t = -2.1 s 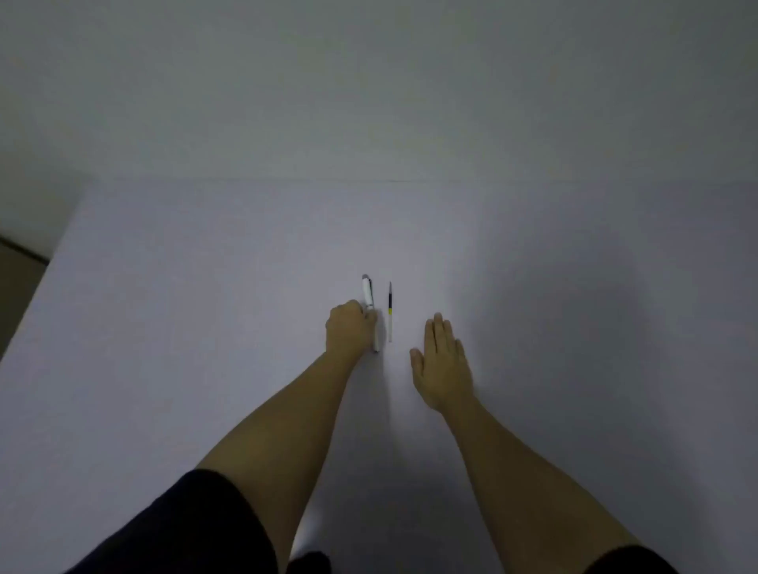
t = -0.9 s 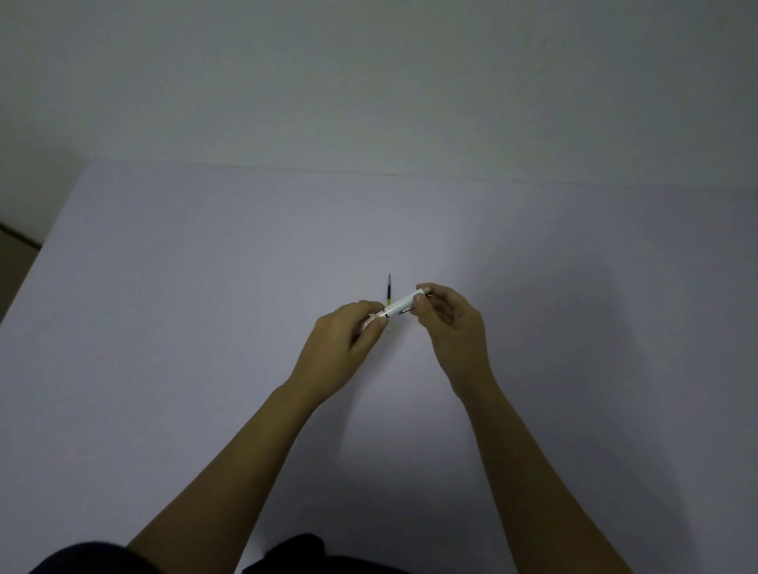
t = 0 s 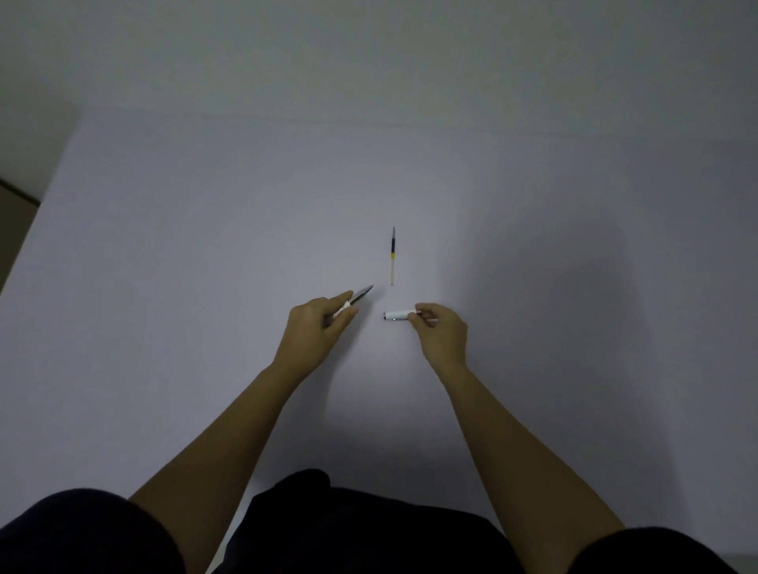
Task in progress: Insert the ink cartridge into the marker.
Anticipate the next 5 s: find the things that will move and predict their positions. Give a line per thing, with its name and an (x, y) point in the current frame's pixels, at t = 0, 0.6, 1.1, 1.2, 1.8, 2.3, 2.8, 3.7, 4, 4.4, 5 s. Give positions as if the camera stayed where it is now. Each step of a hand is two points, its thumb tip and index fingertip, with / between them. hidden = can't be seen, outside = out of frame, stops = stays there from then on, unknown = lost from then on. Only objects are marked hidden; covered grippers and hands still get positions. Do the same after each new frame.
white marker barrel: (336, 312) (348, 307) (384, 297) (385, 297) (385, 311) (383, 311) (387, 309) (378, 314) (379, 313) (388, 336) (402, 363)
silver marker tip section: (361, 293) (376, 283) (417, 283) (419, 285) (424, 293) (421, 289) (426, 287) (420, 309) (424, 308) (437, 334) (457, 357)
left hand: (351, 305)/(349, 287) (360, 301)/(365, 294) (390, 292)/(395, 301) (395, 295)/(396, 299) (387, 310)/(390, 318) (384, 311)/(379, 322) (389, 308)/(384, 320) (381, 319)/(371, 321) (383, 322)/(372, 320) (396, 347)/(383, 343) (408, 371)/(396, 369)
right hand: (412, 314)/(417, 307) (417, 294)/(420, 285) (412, 279)/(403, 278) (415, 282)/(406, 276) (416, 289)/(407, 285) (413, 289)/(404, 279) (417, 281)/(404, 290) (413, 303)/(409, 307) (416, 303)/(413, 301) (428, 331)/(433, 335) (454, 349)/(455, 352)

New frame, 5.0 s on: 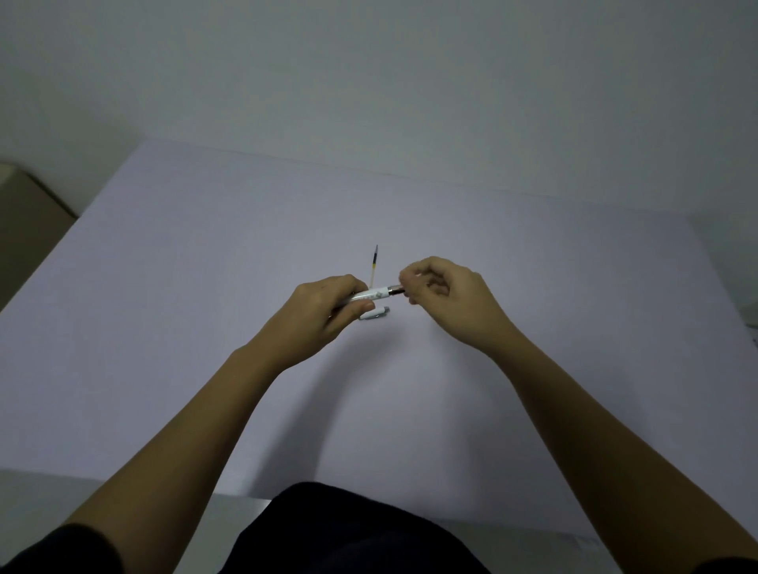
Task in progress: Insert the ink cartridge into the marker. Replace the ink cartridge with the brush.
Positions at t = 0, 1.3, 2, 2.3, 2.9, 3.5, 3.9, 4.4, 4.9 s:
white marker barrel: (365, 296) (338, 301) (338, 285) (331, 288) (344, 294) (355, 285) (344, 262) (343, 257) (341, 252)
silver marker tip section: (403, 288) (380, 265) (392, 315) (379, 325) stops
white refill with black tip: hidden (359, 280) (350, 261) (340, 267) (354, 273) (373, 249) (391, 267) (385, 264) (384, 264)
left hand: (368, 300)/(361, 303) (343, 303)/(345, 307) (335, 290)/(340, 288) (328, 292)/(332, 290) (343, 298)/(345, 296) (356, 289)/(352, 292) (345, 264)/(342, 271) (346, 259)/(343, 265) (344, 255)/(339, 263)
right hand: (400, 278)/(401, 283) (373, 268)/(373, 269) (386, 312)/(391, 317) (374, 320)/(385, 329) (390, 302)/(387, 303) (388, 236)/(387, 228) (394, 252)/(399, 254) (389, 251)/(395, 254) (374, 257)/(381, 250)

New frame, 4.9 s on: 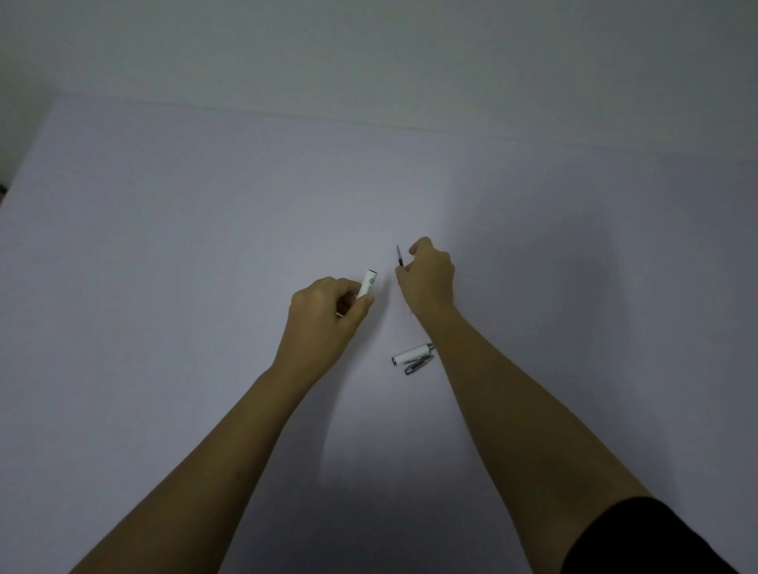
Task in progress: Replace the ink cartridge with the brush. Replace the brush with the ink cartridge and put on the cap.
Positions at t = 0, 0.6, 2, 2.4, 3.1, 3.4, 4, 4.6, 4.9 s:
white marker barrel: (365, 288) (376, 299) (389, 333) (383, 332) (351, 359) (351, 367) (374, 370) (372, 359) (384, 354)
silver marker tip section: (418, 365) (418, 365) (418, 365) (418, 365) (420, 364) (424, 367) (483, 321) (477, 308) (466, 312)
black and yellow ink cartridge: (403, 270) (449, 254) (425, 328) (416, 321) (380, 345) (380, 354) (408, 363) (410, 353) (424, 348)
left hand: (370, 293)/(363, 303) (374, 305)/(382, 298) (376, 341)/(389, 334) (370, 341)/(377, 345) (340, 366)/(349, 369) (341, 374)/(350, 377) (360, 377)/(368, 377) (357, 367)/(368, 369) (371, 358)/(380, 364)
right hand: (405, 267)/(415, 254) (457, 241)/(460, 233) (444, 305)/(436, 310) (454, 305)/(424, 319) (413, 365)/(431, 360) (413, 370)/(436, 361) (493, 320)/(509, 320) (484, 307)/(503, 300) (476, 309)/(492, 298)

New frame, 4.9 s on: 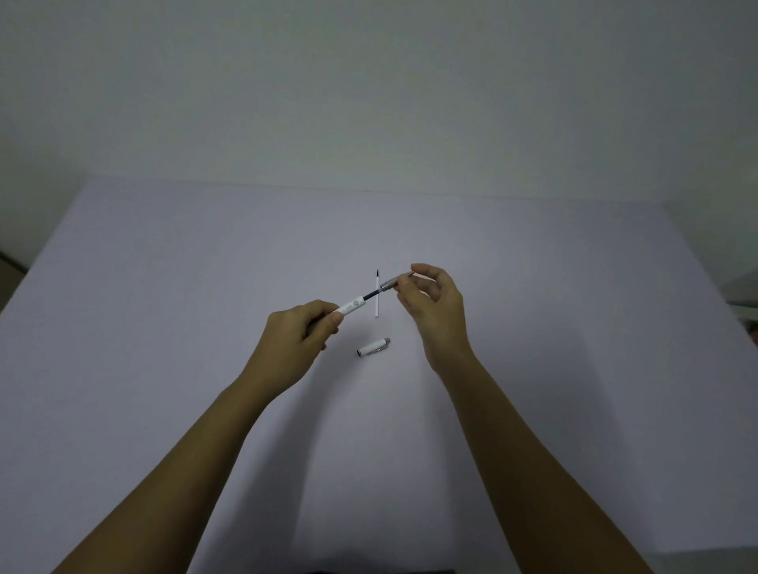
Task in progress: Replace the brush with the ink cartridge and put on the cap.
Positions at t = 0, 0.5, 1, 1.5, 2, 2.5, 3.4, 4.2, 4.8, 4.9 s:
silver marker tip section: (396, 282) (389, 299) (394, 300) (389, 302) (387, 291) (384, 299) (385, 303) (392, 304) (388, 306) (391, 299)
left hand: (336, 311)/(343, 318) (345, 309)/(354, 319) (347, 310)/(353, 314) (340, 312)/(349, 316) (337, 309)/(348, 304) (338, 312)/(351, 310) stops
right hand: (400, 278)/(409, 269) (392, 304)/(396, 298) (398, 302)/(395, 297) (393, 299)/(390, 295) (383, 295)/(383, 287) (383, 283)/(388, 304) (382, 287)/(387, 300) (380, 302)/(390, 300) (385, 293)/(390, 298) (380, 303)/(386, 293)

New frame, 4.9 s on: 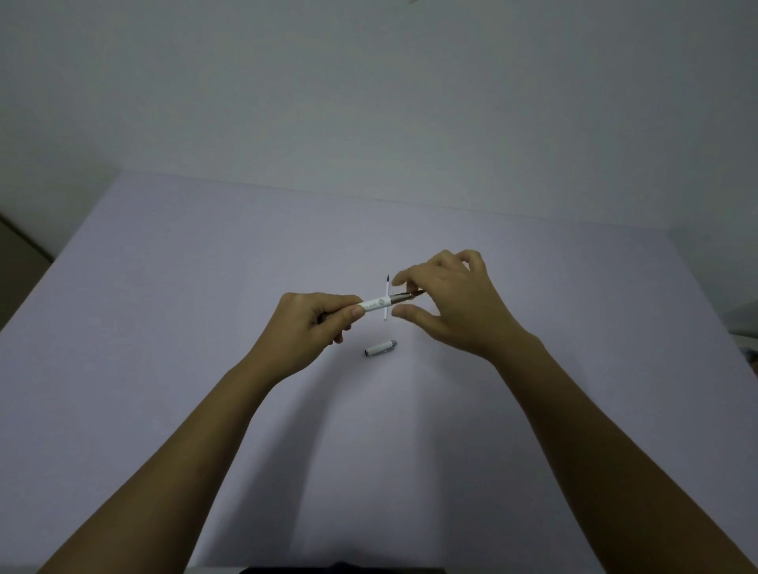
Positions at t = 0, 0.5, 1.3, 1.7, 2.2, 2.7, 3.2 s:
white marker barrel: (367, 305) (356, 305) (324, 311) (321, 304) (333, 300) (349, 304) (359, 308)
white marker cap with clip: (380, 348) (380, 348) (380, 347) (393, 290) (383, 290) (378, 280) (362, 283)
silver marker tip section: (406, 296) (395, 296) (359, 301) (354, 296) (360, 292) hidden hidden
left hand: (359, 308)/(368, 306) (346, 307)/(354, 310) (317, 313)/(322, 317) (315, 305)/(322, 308) (326, 301)/(330, 309) (350, 311)/(345, 316) (362, 308)/(352, 323)
right hand: (395, 301)/(400, 292) (413, 258)/(398, 268) (384, 346)/(386, 342) (401, 296)/(398, 287) (391, 292)/(385, 285) (386, 270)/(378, 260) (403, 321)/(414, 307)

